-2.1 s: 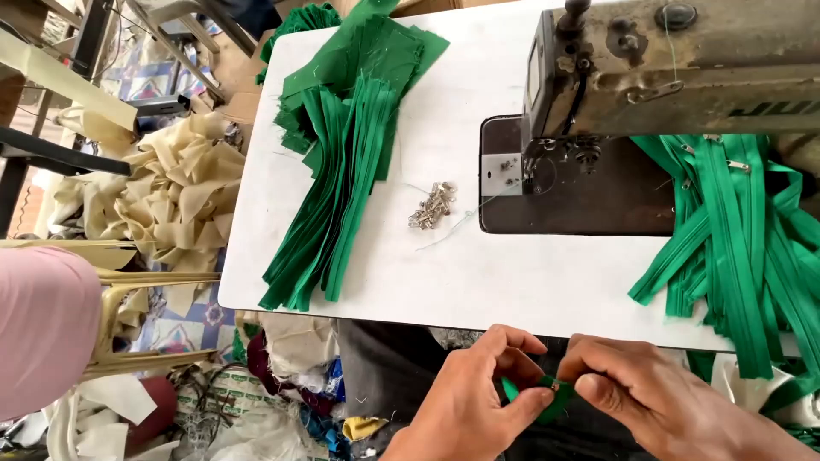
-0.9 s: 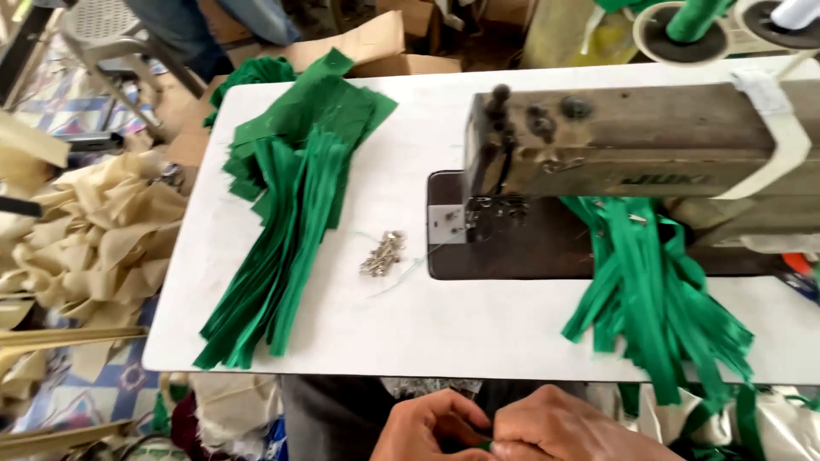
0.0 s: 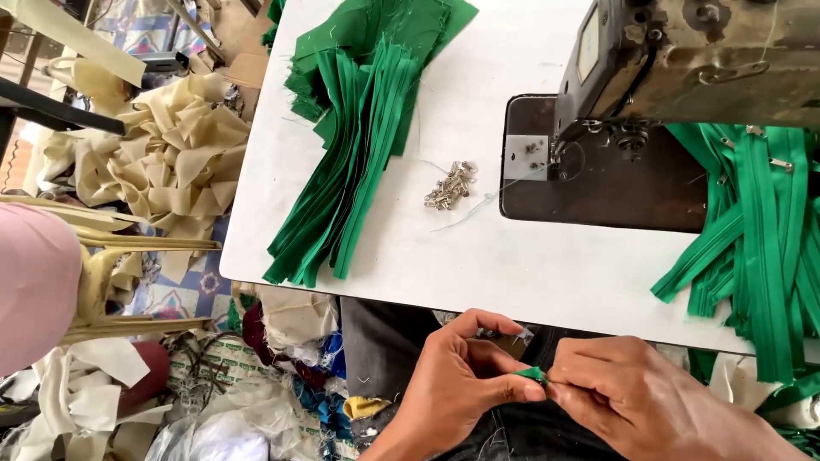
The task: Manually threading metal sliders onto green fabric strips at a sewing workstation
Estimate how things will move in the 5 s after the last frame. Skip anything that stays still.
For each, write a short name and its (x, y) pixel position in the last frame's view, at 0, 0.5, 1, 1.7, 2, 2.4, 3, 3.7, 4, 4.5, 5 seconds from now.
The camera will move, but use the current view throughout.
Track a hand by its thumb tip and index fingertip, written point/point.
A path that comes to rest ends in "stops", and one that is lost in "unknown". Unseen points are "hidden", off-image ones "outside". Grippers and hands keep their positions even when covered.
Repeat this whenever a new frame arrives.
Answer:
green zipper strip: (533, 375) (524, 376) (533, 388) (545, 406) (544, 406) (539, 395) (538, 398) (541, 397) (534, 391) (541, 393) (546, 392)
left hand: (541, 384)/(521, 335) (535, 379)/(517, 335) (558, 427)/(548, 352) (557, 410)/(544, 365) (554, 414)/(544, 364) (561, 406)/(548, 362) (553, 414)/(547, 361) (551, 411)/(545, 356) (543, 403)/(541, 349) (551, 406)/(551, 348) (555, 403)/(553, 350)
right hand: (548, 385)/(562, 401) (557, 377)/(564, 397) (558, 403)/(581, 423) (583, 424)/(568, 429) (558, 424)/(578, 432) (571, 410)/(595, 430) (573, 422)/(562, 407) (575, 398)/(581, 418) (582, 395)/(572, 398) (570, 408)/(560, 397) (571, 400)/(568, 398)

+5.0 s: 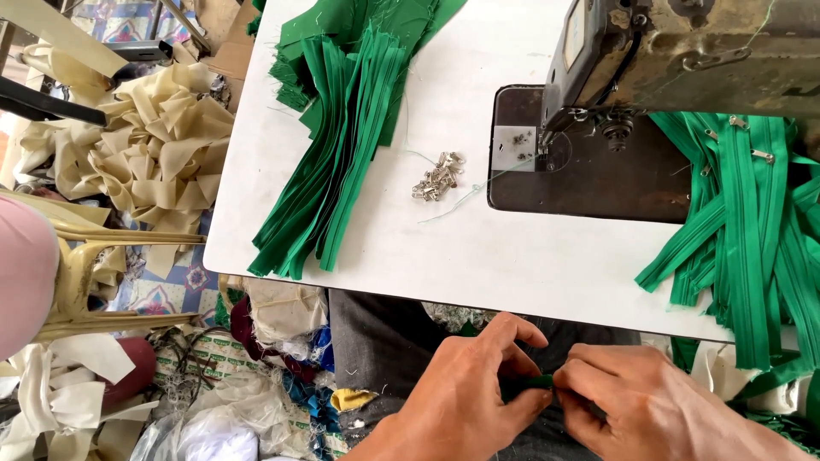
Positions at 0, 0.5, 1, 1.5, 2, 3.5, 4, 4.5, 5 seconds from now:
green zipper strip: (536, 382) (525, 385) (523, 378) (519, 384) (535, 385) (516, 356) (526, 362) (561, 373) (584, 375)
left hand: (544, 392)/(543, 340) (546, 394)/(539, 336) (553, 389)/(536, 346) (548, 390)/(533, 334) (552, 398)/(529, 346) (527, 377)/(524, 368) (509, 361)/(504, 352) (538, 374)/(523, 361) (596, 396)/(597, 346)
right hand: (560, 390)/(557, 388) (572, 382)/(567, 388) (575, 386)/(574, 394) (547, 391)/(551, 384) (565, 385)/(570, 396) (541, 380)/(550, 380) (545, 383)/(563, 395) (580, 381)/(605, 408) (606, 375)/(607, 387)

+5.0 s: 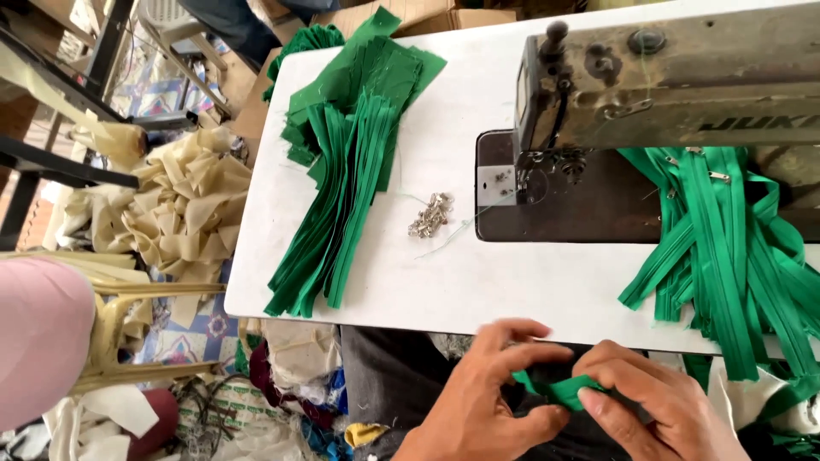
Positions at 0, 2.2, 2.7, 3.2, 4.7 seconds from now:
small metal zipper slider: hidden hidden (414, 219) (454, 288) (459, 322)
left hand: (564, 405)/(568, 361) (406, 231)/(404, 225) (408, 223)/(401, 229) (452, 294)/(448, 296) (451, 325)/(451, 325)

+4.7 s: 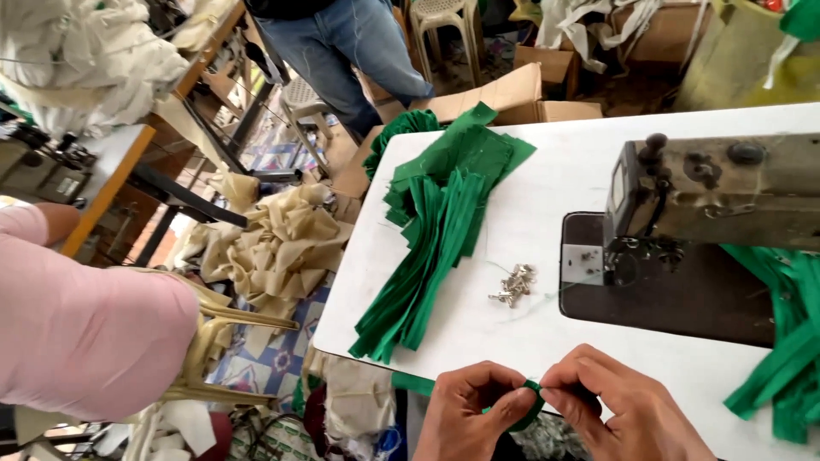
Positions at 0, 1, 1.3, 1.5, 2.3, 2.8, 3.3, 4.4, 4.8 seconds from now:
green zipper strip: (528, 394) (572, 385) (573, 389) (580, 393) (593, 410) (594, 409) (593, 408) (597, 407) (594, 398)
small metal zipper slider: (539, 385) (610, 390) (611, 389) (612, 398) (618, 418) (618, 417) (615, 415) (617, 412) (607, 404)
left hand: (532, 386)/(530, 387) (574, 385)/(567, 394) (576, 389)/(570, 397) (578, 395)/(573, 395) (584, 406)/(583, 409) (582, 405)/(584, 406) (584, 404)/(586, 404) (587, 401)/(591, 400) (590, 397)/(592, 393)
right hand: (548, 387)/(549, 393) (615, 396)/(613, 362) (616, 398)/(604, 385) (624, 401)/(600, 385) (629, 413)/(623, 422) (629, 412)/(624, 424) (626, 409)/(625, 425) (627, 414)/(614, 408) (619, 417)/(606, 390)

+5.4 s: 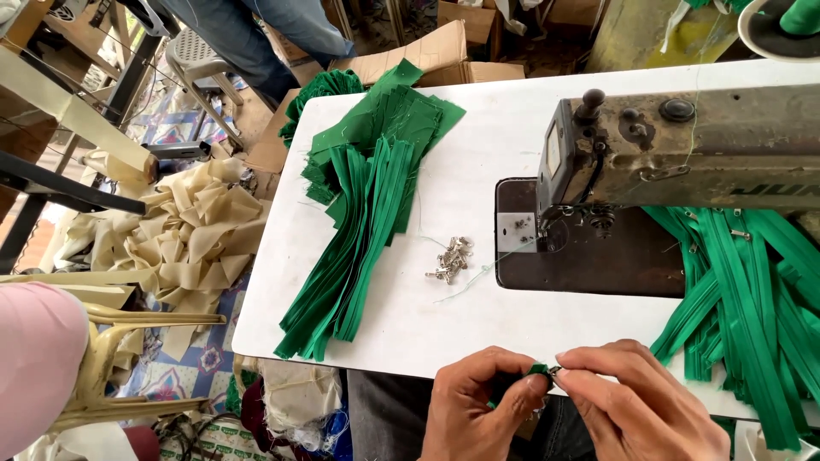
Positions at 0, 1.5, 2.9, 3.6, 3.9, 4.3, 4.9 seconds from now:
green zipper strip: (538, 371) (541, 376) (545, 396) (548, 391) (547, 397) (553, 387) (557, 390)
small metal zipper slider: (553, 370) (556, 378) (558, 387) (553, 382) (552, 387) (556, 384) (561, 380)
left hand: (543, 375)/(545, 377) (550, 377)/(555, 373) (540, 379)/(539, 385) (546, 381)/(544, 384) (543, 383)/(546, 385) (559, 381)/(560, 375) (558, 384)/(535, 346)
right hand: (561, 380)/(554, 375) (568, 391)/(563, 372) (571, 388)/(563, 382) (568, 383)/(564, 390) (567, 389)/(561, 394) (572, 389)/(568, 377) (576, 386)/(571, 385)

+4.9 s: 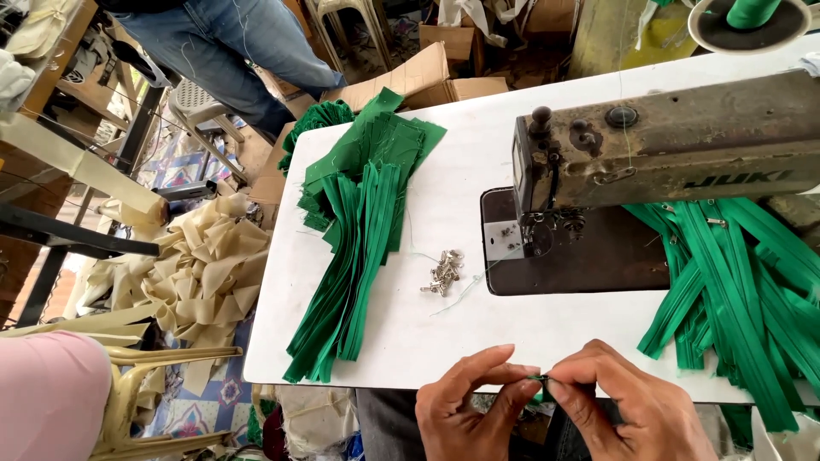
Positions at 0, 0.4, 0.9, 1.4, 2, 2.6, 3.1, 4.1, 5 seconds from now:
green zipper strip: (538, 387) (533, 379) (527, 379) (527, 375) (531, 372) (543, 368) (538, 376) (545, 383) (547, 377)
right hand: (557, 381)/(553, 382) (547, 381)/(548, 380) (547, 388)/(539, 370) (553, 379)/(554, 388) (552, 380)/(552, 382) (560, 373)/(565, 376) (554, 385)/(551, 378) (565, 391)/(556, 376) (568, 390)/(566, 381)

